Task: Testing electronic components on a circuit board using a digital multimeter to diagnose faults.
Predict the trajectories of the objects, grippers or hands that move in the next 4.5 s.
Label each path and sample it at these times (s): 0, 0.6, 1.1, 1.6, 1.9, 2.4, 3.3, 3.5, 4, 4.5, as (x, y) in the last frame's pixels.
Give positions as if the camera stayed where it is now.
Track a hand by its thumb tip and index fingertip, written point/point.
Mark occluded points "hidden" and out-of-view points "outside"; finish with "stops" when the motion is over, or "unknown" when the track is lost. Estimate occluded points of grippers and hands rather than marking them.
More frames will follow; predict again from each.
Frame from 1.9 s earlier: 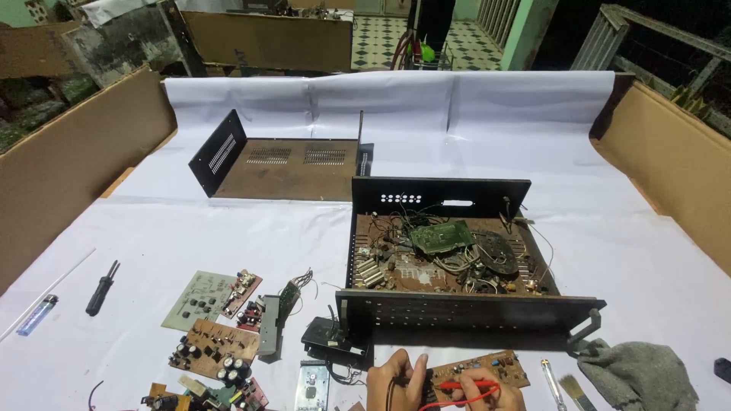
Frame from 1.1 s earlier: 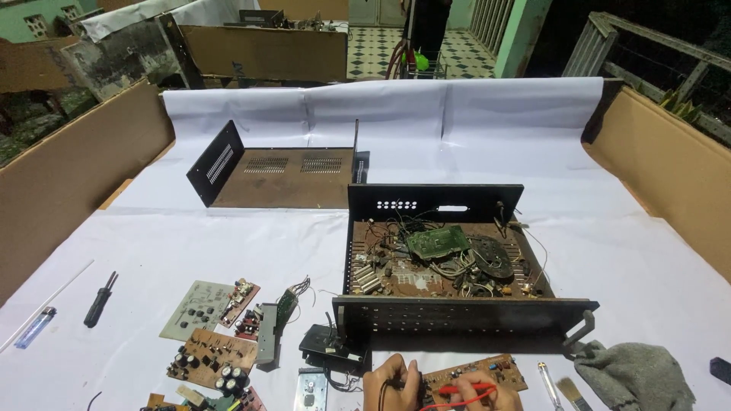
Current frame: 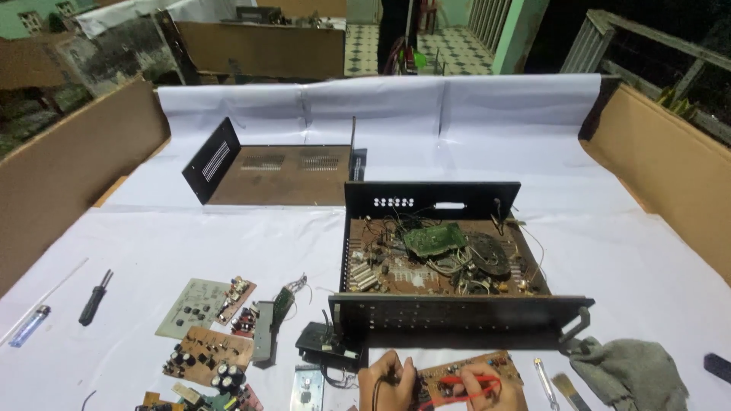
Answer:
red multimeter probe: (467, 380) (483, 367) (491, 365) (498, 365) (501, 362) stops
right hand: (466, 370)/(459, 377) (484, 362)/(474, 369) (489, 358)/(481, 368) (497, 356)/(492, 373) (501, 351)/(496, 367) (506, 349)/(498, 359) stops

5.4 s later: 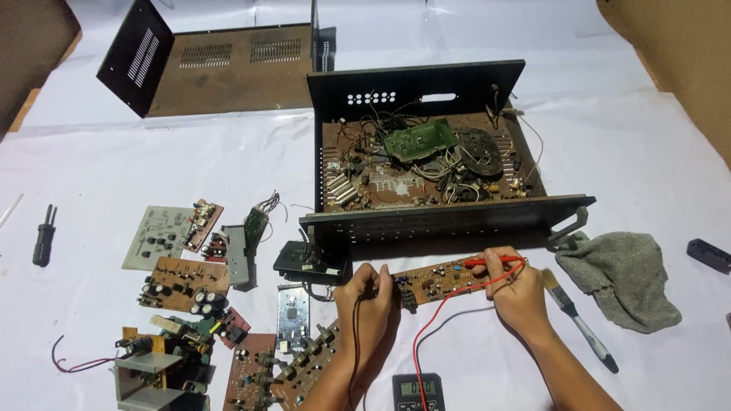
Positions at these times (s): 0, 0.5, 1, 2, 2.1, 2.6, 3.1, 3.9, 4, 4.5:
red multimeter probe: (490, 261) (490, 261) (540, 247) (525, 254) (531, 253) (528, 253) (529, 252) (521, 253) (522, 256) (506, 262)
right hand: (489, 253)/(480, 262) (491, 251)/(482, 262) (540, 233)/(526, 249) (520, 242)/(510, 258) (527, 239)/(515, 255) (524, 241)/(513, 255) (524, 240)/(514, 254) (517, 242)/(505, 256) (516, 244)/(504, 262) (501, 250)/(490, 269)

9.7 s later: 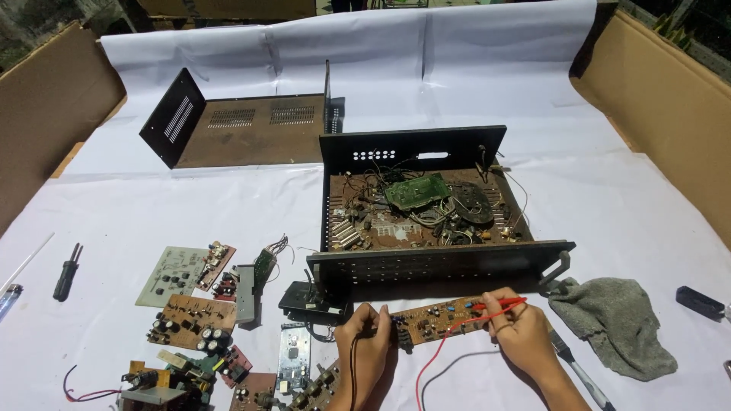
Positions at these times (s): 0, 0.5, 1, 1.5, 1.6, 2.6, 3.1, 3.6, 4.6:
right hand: (488, 297)/(483, 315) (485, 298)/(477, 310) (478, 304)/(475, 317) (484, 300)/(477, 313) (483, 301)/(476, 313) (483, 299)/(479, 315) (485, 299)/(482, 314) (475, 306)/(475, 321) (472, 306)/(468, 316)

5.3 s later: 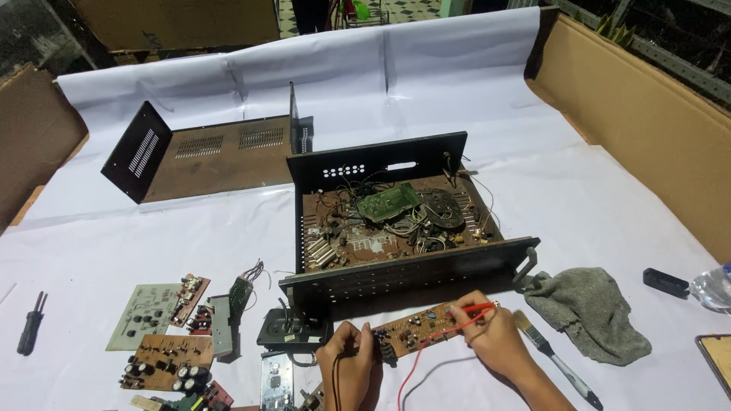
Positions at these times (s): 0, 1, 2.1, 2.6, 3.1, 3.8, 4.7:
red multimeter probe: (469, 309) (458, 320) (442, 333) (440, 334) (479, 303) (495, 306) (498, 310)
black multimeter probe: (348, 352) (352, 353) (358, 356) (368, 354) (387, 343) (382, 341) (393, 346)
left hand: (366, 326)/(357, 352) (370, 327)/(361, 354) (379, 329)/(370, 355) (391, 331)/(376, 359) (409, 325)/(385, 357) (401, 323)/(393, 342) (404, 321)/(401, 346)
right hand: (454, 310)/(452, 318) (450, 313)/(437, 317) (431, 333)/(423, 332) (430, 335)/(423, 331) (470, 300)/(471, 303) (488, 300)/(487, 308) (488, 303)/(490, 310)

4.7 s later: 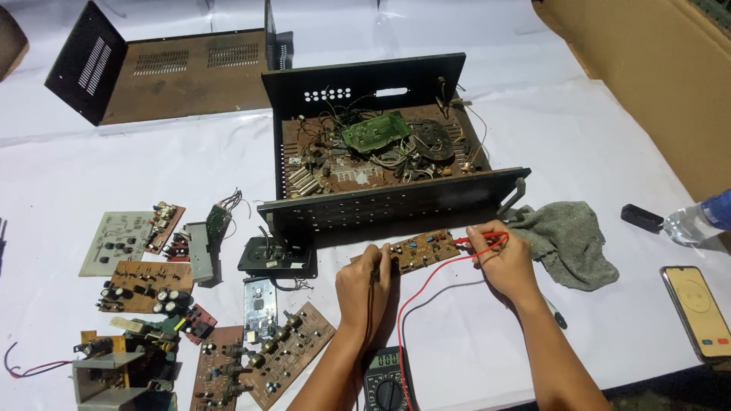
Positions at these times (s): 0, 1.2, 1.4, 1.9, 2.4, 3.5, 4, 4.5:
red multimeter probe: (480, 237) (468, 242) (472, 241) (461, 247) (456, 249) (437, 262) (439, 279) (436, 274)
black multimeter probe: (375, 269) (367, 265) (367, 264) (374, 267) (376, 269) (379, 281) (395, 289) (396, 286)
left hand: (386, 246)/(382, 270) (381, 247)/(373, 273) (378, 248)/(372, 273) (388, 249)/(380, 273) (390, 250)/(384, 273) (411, 255)/(397, 279) (424, 266)/(413, 279) (427, 267)/(419, 274)
right hand: (470, 231)/(471, 237) (458, 235)/(457, 244) (460, 233)/(459, 242) (449, 242)/(447, 251) (448, 244)/(446, 252) (434, 264)/(427, 260) (424, 280)/(420, 285) (422, 277)/(418, 275)

